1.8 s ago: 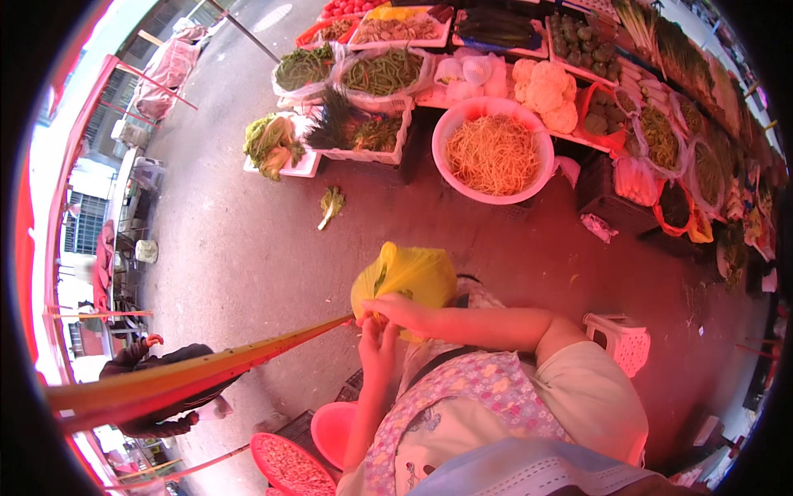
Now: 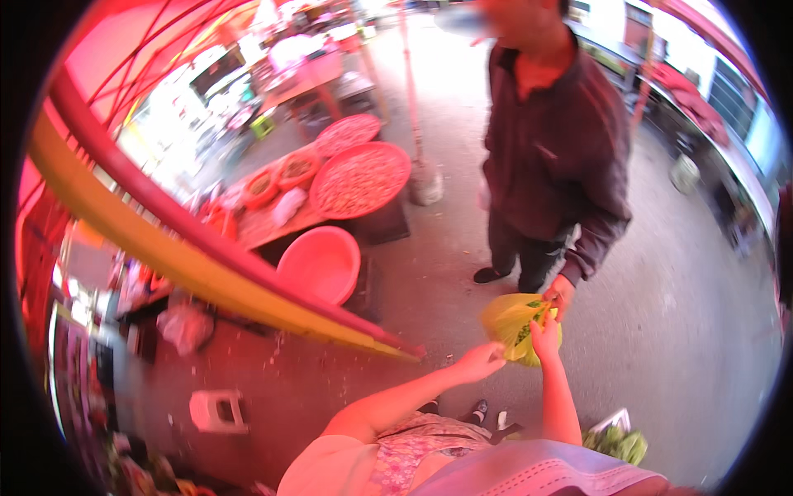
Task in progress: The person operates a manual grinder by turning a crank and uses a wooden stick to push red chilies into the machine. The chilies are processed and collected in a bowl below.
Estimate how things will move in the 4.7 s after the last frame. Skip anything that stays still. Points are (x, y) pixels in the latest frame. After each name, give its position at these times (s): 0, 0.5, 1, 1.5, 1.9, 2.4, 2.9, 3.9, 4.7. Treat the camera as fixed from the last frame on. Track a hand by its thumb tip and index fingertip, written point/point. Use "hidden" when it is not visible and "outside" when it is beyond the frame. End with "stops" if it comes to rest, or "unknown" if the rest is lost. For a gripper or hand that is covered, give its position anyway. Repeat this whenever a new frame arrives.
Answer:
yellow plastic bag of vegetables: (520, 327) (520, 291) hidden hidden hidden hidden hidden hidden hidden
left hand: (504, 362)/(500, 350) (392, 441)/(391, 444) (351, 469)/(356, 470) (320, 493)/(326, 494) outside outside (208, 492)/(210, 491) (147, 427)/(149, 429) (127, 403)/(129, 404)
right hand: (536, 321)/(545, 309) (474, 404)/(472, 401) (417, 387)/(424, 386) (335, 376)/(339, 373) (240, 399)/(245, 397) (238, 414)/(243, 411) (184, 415)/(188, 416) (162, 388)/(164, 388) (134, 368)/(136, 367)

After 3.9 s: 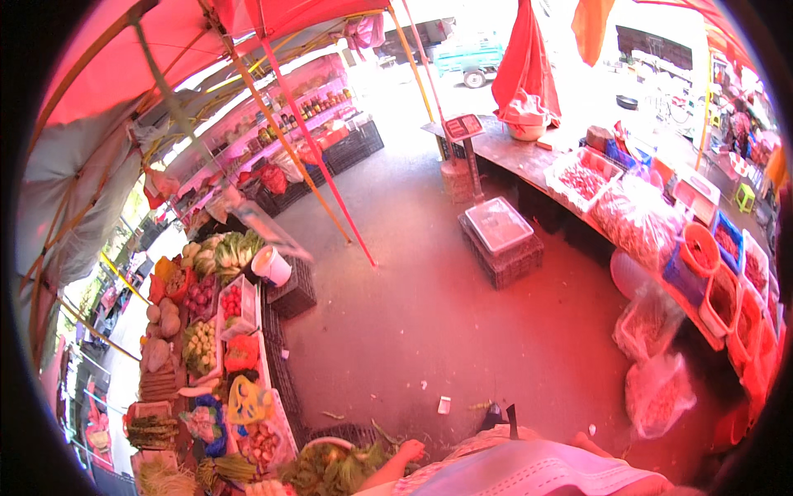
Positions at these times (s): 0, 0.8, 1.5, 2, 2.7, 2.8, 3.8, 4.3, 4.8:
left hand: (427, 443)/(427, 447) (388, 300)/(388, 303) (376, 235)/(377, 239) (362, 202)/(362, 206) (375, 162)/(375, 166) (377, 158)/(376, 162) (391, 121)/(391, 123) (389, 111)/(389, 113) (388, 108)/(387, 109)
right hand: (562, 443)/(565, 446) (494, 295)/(498, 298) (428, 206)/(428, 209) (431, 187)/(432, 189) (418, 147)/(419, 150) (414, 140)/(415, 143) (430, 121)/(431, 122) (424, 110)/(425, 112) (422, 104)/(424, 106)

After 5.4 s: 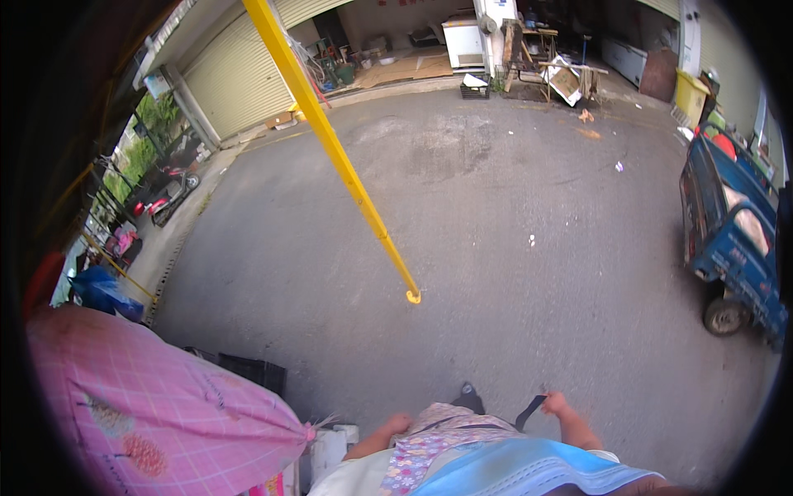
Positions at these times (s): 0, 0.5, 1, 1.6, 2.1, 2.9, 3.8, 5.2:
left hand: (412, 417)/(410, 424) (424, 300)/(421, 304) (411, 240)/(412, 245) (397, 174)/(397, 180) (386, 144)/(387, 148) (383, 109)/(384, 111) (390, 88)/(390, 90) (405, 67)/(406, 67)
right hand: (541, 397)/(540, 401) (541, 316)/(543, 320) (483, 195)/(486, 201) (471, 171)/(473, 174) (430, 122)/(432, 126) (431, 110)/(431, 111) (433, 93)/(434, 95) (433, 75)/(434, 77)

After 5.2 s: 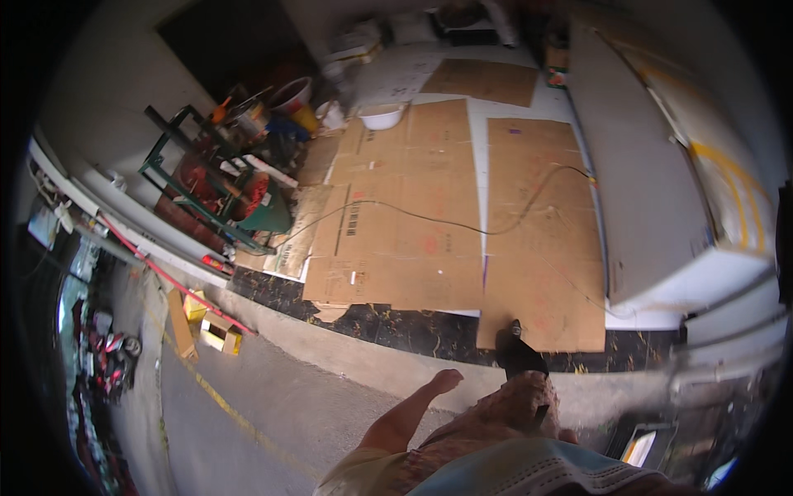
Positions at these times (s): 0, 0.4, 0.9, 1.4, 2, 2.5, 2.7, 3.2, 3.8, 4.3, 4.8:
left hand: (457, 384)/(461, 380) (451, 336)/(451, 337) (400, 295)/(403, 298) (355, 229)/(359, 231) (338, 215)/(341, 218) (291, 187)/(293, 190) (284, 176)/(287, 177) (289, 178)/(293, 183) (249, 209)/(251, 223) (261, 209)/(259, 222) (261, 209)/(258, 222)
right hand: (552, 437)/(550, 437) (582, 303)/(579, 306) (539, 255)/(537, 259) (474, 191)/(474, 194) (370, 122)/(373, 127) (359, 141)/(363, 143) (341, 137)/(343, 140) (284, 160)/(289, 160) (276, 174)/(279, 179) stops

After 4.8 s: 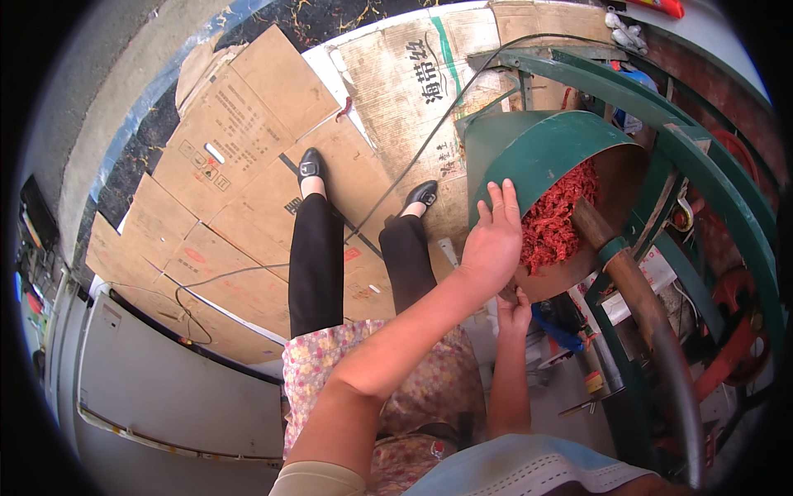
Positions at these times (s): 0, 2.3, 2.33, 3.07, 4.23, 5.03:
left hand: (502, 229)/(504, 176) (522, 208)/(526, 162) (522, 209)/(527, 162) (503, 211)/(515, 160) (514, 207)/(526, 166) (497, 222)/(506, 184)
right hand: (518, 288)/(519, 274) (515, 285)/(499, 269) (515, 286)/(499, 270) (497, 292)/(505, 278) (513, 298)/(509, 283) (511, 298)/(510, 284)

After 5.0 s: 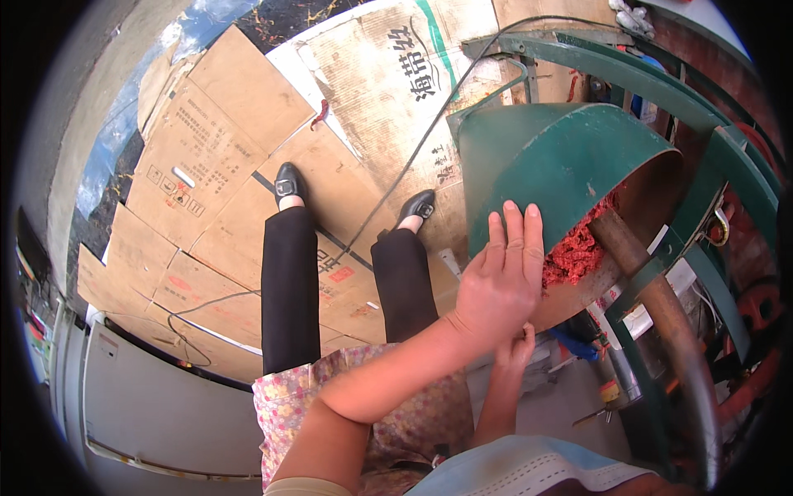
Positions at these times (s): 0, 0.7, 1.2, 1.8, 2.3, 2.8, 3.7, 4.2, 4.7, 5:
left hand: (514, 252)/(526, 205) (513, 244)/(520, 191) (516, 230)/(521, 175) (489, 286)/(476, 204) (221, 313)/(219, 281) (214, 290)/(218, 287) (387, 388)/(378, 365) (357, 415)/(351, 400) (369, 415)/(362, 397) (366, 416)/(359, 399)
right hand: (524, 320)/(522, 304) (524, 320)/(521, 302) (511, 314)/(506, 295) (514, 310)/(501, 305) (545, 385)/(558, 373) (600, 401)/(601, 397) (750, 392)/(752, 381) unknown

